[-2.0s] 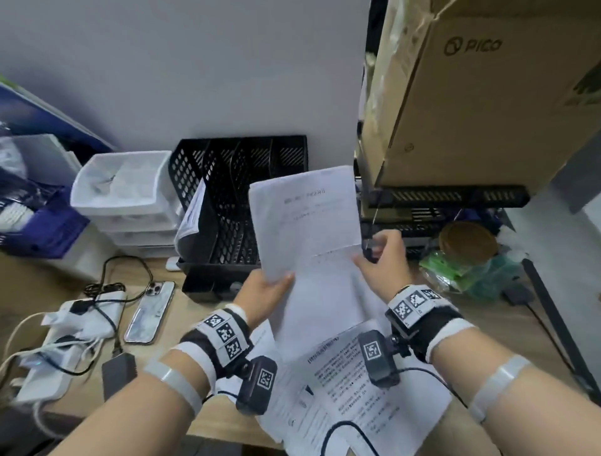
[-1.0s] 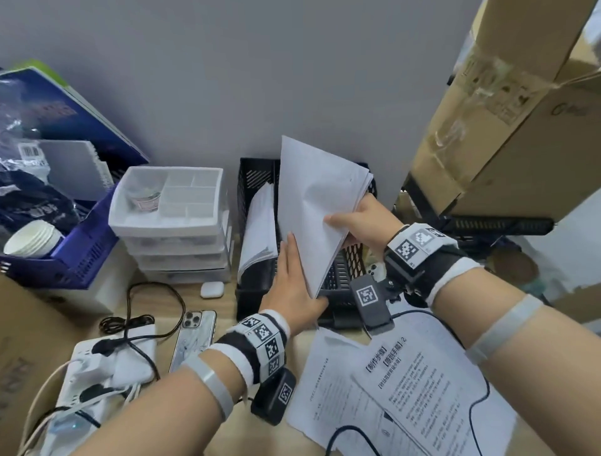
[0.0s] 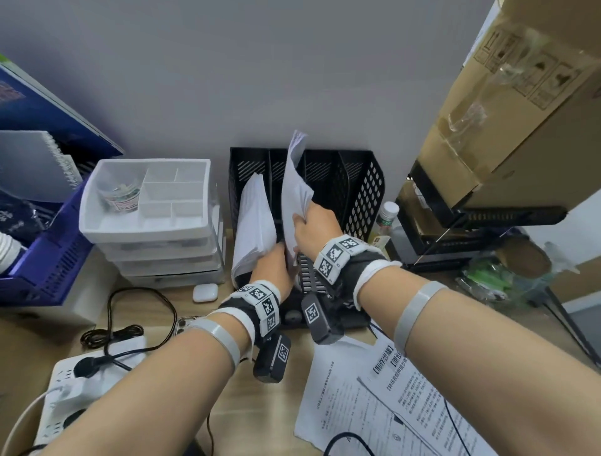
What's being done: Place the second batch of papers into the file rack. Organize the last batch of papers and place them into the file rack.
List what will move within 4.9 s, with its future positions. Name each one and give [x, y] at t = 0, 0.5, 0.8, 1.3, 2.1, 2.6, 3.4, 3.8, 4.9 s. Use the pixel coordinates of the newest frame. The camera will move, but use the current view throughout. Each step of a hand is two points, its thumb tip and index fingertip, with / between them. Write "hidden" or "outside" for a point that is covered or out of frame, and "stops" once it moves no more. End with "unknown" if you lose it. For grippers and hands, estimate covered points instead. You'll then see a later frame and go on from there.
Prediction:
white paper stack with small title: [295, 202] [288, 219] [291, 241] stops
paper stack with bold Chinese heading: [418, 404] [418, 404] [418, 404] [435, 392] [406, 404] [412, 410] [419, 427] [486, 425] [376, 356]
torn-edged printed papers with small pictures: [343, 404] [343, 404] [343, 404] [343, 404] [343, 404] [343, 404] [343, 404] [342, 390] [353, 400]
left hand: [295, 264]/[290, 253] [286, 283]/[279, 274] [305, 309]/[303, 340] [326, 377]/[325, 382] [375, 397]/[357, 382] [391, 411]/[397, 402] [362, 405]/[348, 368] [357, 404]/[340, 383] [379, 347]/[371, 347]
right hand: [295, 213]/[299, 216] [278, 267]/[284, 255] [327, 299]/[324, 295] [454, 431]/[470, 413] [458, 418]/[471, 390] [463, 410]/[463, 395] [467, 398]/[458, 391] [544, 413]/[531, 404] [494, 379]/[488, 371]

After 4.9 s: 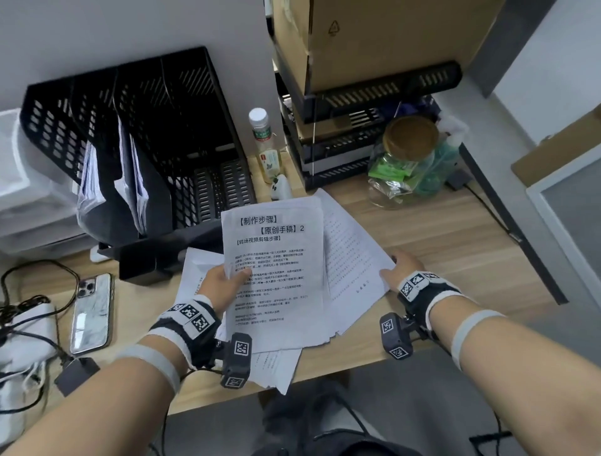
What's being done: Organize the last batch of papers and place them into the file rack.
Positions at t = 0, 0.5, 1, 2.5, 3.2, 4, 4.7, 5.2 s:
paper stack with bold Chinese heading: [276, 275] [362, 225] [336, 193] [175, 125] [165, 116] [179, 164] stops
torn-edged printed papers with small pictures: [211, 291] [211, 291] [211, 291] [211, 291] [211, 291] [218, 314] [221, 288] [191, 174]
left hand: [251, 267]/[252, 267] [317, 219]/[320, 212] [296, 169]/[295, 149] [218, 233]/[151, 167] [176, 191]/[151, 157] [180, 307]/[168, 296] [177, 261]/[169, 262] [180, 207]/[191, 220]
right hand: [386, 271]/[384, 266] [434, 166]/[440, 187] [437, 127]/[453, 114] [147, 124]/[150, 107] [141, 139]/[147, 136] [240, 274]/[244, 264] [266, 241]/[255, 242] [215, 123]/[256, 98]

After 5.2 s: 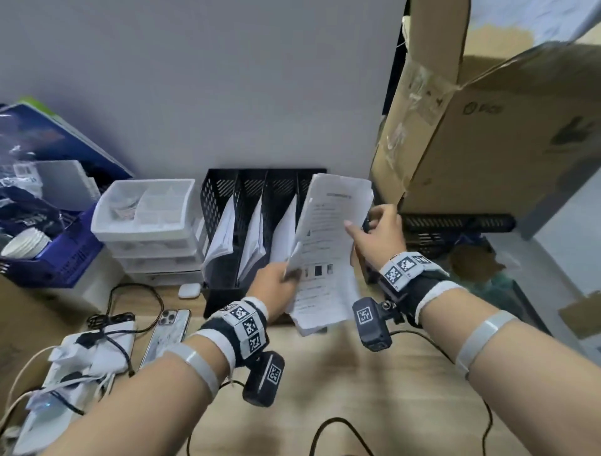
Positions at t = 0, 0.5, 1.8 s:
torn-edged printed papers with small pictures: [326, 252] [345, 229] [314, 224]
left hand: [301, 272]/[302, 283] [347, 306]/[324, 246] [314, 263]/[307, 231]
right hand: [344, 223]/[371, 213] [347, 231]/[345, 220] [310, 231]/[308, 229]

